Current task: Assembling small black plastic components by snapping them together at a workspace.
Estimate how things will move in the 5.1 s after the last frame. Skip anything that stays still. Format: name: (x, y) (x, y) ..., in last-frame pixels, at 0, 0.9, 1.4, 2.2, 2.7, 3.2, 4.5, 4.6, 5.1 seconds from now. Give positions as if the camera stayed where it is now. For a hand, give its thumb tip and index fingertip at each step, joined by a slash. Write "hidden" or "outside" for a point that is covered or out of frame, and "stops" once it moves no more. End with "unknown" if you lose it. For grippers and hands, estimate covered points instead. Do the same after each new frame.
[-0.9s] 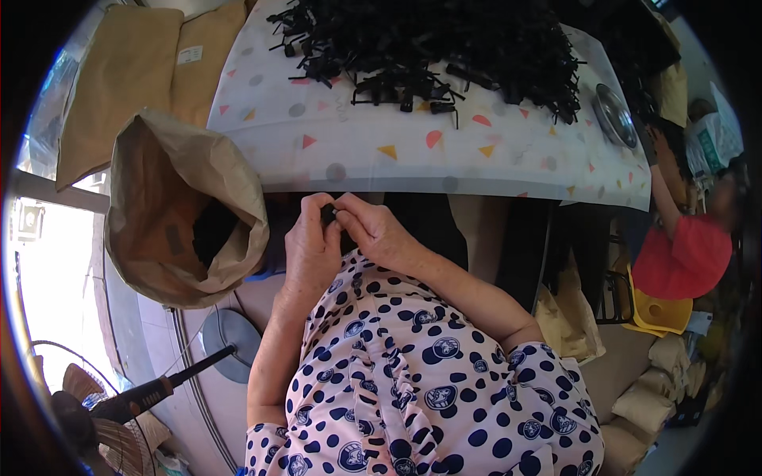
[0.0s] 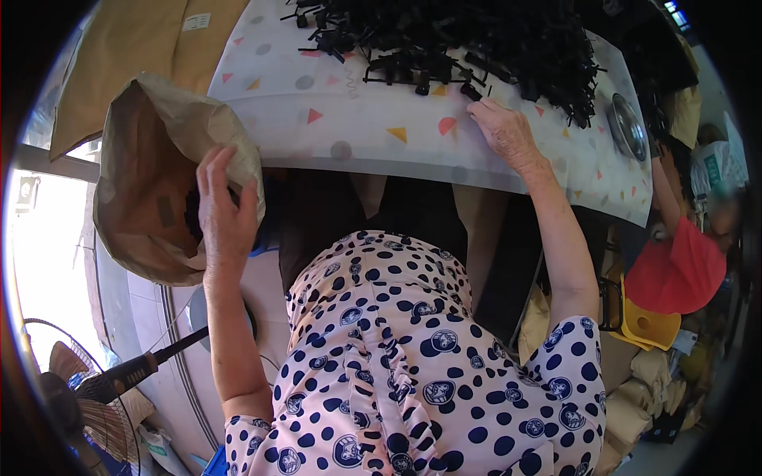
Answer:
small black plastic part with stem: (472, 93) (366, 195) (355, 198) (338, 185) (344, 202) (352, 215) (351, 203) stops
left hand: (244, 182)/(228, 148) (381, 210)/(377, 174) (369, 209)/(364, 184) (346, 194)/(338, 174) (340, 197)/(349, 176) (349, 204)/(358, 195) (354, 214)/(353, 181) (353, 213)/(353, 180) (346, 212)/(352, 184)
right hand: (481, 119)/(474, 110) (379, 196)/(378, 190) (375, 196)/(369, 200) (367, 191)/(357, 190) (374, 199)/(364, 188) (364, 210)/(354, 194) (371, 198)/(351, 188) (369, 198)/(350, 186) (356, 199)/(340, 189)

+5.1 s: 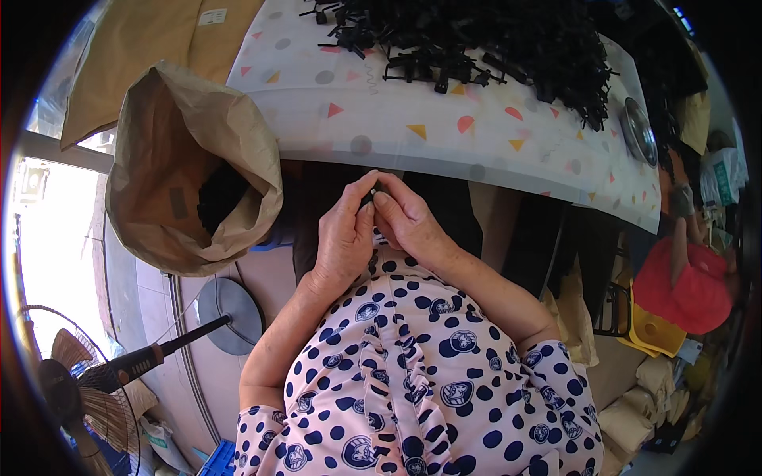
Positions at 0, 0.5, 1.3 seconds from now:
small black plastic part with stem: (370, 195) (389, 212) (368, 210)
left hand: (367, 205)/(373, 176) (383, 227)/(392, 195) (368, 217)/(381, 185)
right hand: (377, 192)/(361, 181) (531, 127)/(534, 121) (540, 115)/(544, 120)

